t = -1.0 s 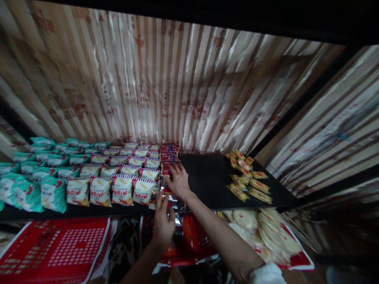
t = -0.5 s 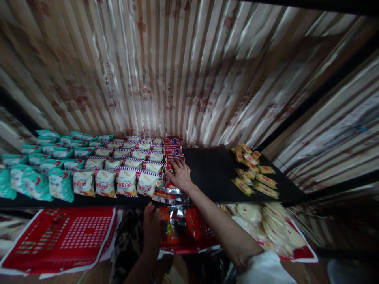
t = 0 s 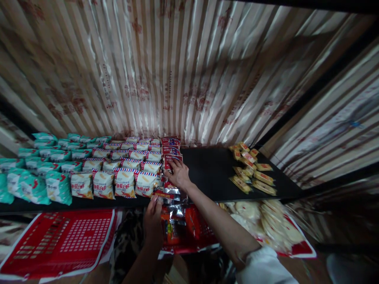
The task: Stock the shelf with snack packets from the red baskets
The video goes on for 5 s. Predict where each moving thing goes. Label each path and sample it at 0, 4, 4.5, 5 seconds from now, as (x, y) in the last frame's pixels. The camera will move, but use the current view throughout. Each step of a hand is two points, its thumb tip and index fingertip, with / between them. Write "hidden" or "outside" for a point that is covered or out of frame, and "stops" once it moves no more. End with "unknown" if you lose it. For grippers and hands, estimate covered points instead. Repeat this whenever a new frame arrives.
red and silver snack packet with pale contents: hidden hidden (201, 266) (215, 265)

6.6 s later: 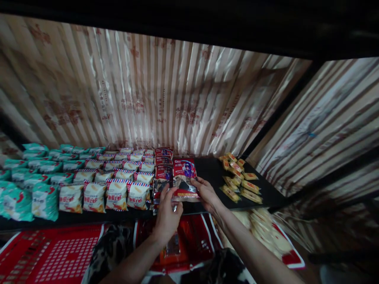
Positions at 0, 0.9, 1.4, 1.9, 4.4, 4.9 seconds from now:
red and silver snack packet with pale contents: (185, 179) (166, 156) (163, 156) (162, 155) (165, 158) (165, 158)
red and silver snack packet with brown contents: hidden hidden hidden hidden (161, 246) (168, 272)
left hand: (181, 205)/(177, 188) (169, 169)/(169, 160) (168, 167)/(167, 161) (169, 167)/(167, 164) (155, 245)/(160, 242) unknown
right hand: (188, 180)/(189, 180) (170, 156)/(171, 154) (169, 156)/(170, 155) (158, 154)/(159, 150) unknown

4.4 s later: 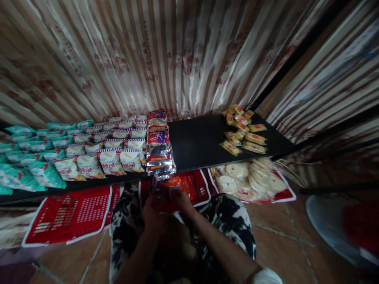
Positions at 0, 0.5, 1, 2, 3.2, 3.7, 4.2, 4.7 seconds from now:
red and silver snack packet with brown contents: (162, 196) (167, 213) (175, 219) (173, 145) (157, 127) (157, 123) (155, 122) (155, 119)

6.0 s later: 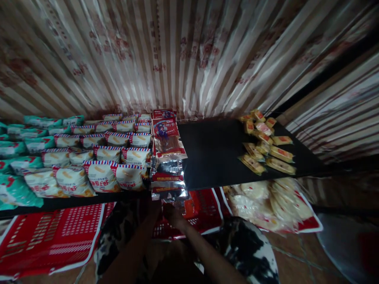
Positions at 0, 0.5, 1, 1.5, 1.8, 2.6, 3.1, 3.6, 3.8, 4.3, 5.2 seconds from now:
red and silver snack packet: hidden hidden (188, 218) (240, 272) outside (227, 247) (253, 222) (208, 172) (191, 149) (167, 146) (162, 146)
right hand: (162, 203)/(160, 204) (166, 210)/(168, 211) (191, 205)/(190, 214) (254, 260)/(247, 247) outside/(253, 266) (254, 280)/(232, 236) (264, 242)/(257, 224) (220, 182)/(217, 170) (199, 153)/(199, 144) (174, 151)/(176, 138) (172, 150)/(171, 146)

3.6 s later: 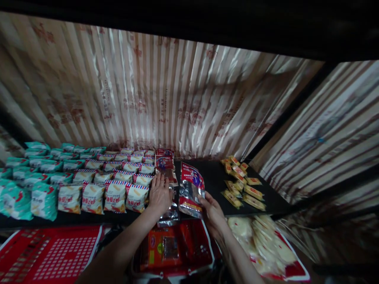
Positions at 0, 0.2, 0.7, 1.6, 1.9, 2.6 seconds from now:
red and silver snack packet: (192, 191) (182, 176) (166, 175) (164, 174) (164, 171) (164, 170)
left hand: (172, 190)/(168, 179) (165, 196)/(167, 183) (160, 206)/(162, 190) (160, 205)/(164, 191) (164, 203)/(168, 190) (164, 202)/(169, 193)
right hand: (197, 195)/(198, 191) (186, 178)/(187, 174) (171, 178)/(173, 170) (170, 177)/(170, 175) (158, 164)/(160, 161) (158, 159)/(160, 158)

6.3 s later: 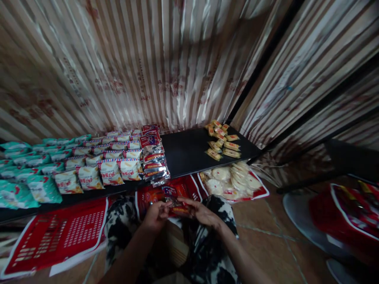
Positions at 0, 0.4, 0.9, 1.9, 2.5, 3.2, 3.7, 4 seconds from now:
red and silver snack packet: (177, 207) (182, 209) (194, 198) (180, 206) (181, 203) (189, 171) (187, 171) (186, 169)
left hand: (167, 205)/(169, 202) (170, 210)/(172, 204) (187, 222)/(187, 220) (179, 201)/(181, 201) (181, 194)/(181, 197) (158, 170)/(163, 166) (162, 150)/(157, 144) (162, 153)/(159, 146)
right hand: (185, 213)/(177, 201) (188, 217)/(181, 202) (206, 206)/(205, 202) (201, 207)/(195, 201) (188, 202)/(187, 199) (190, 172)/(194, 169) (189, 170)/(191, 167) (188, 168)/(190, 167)

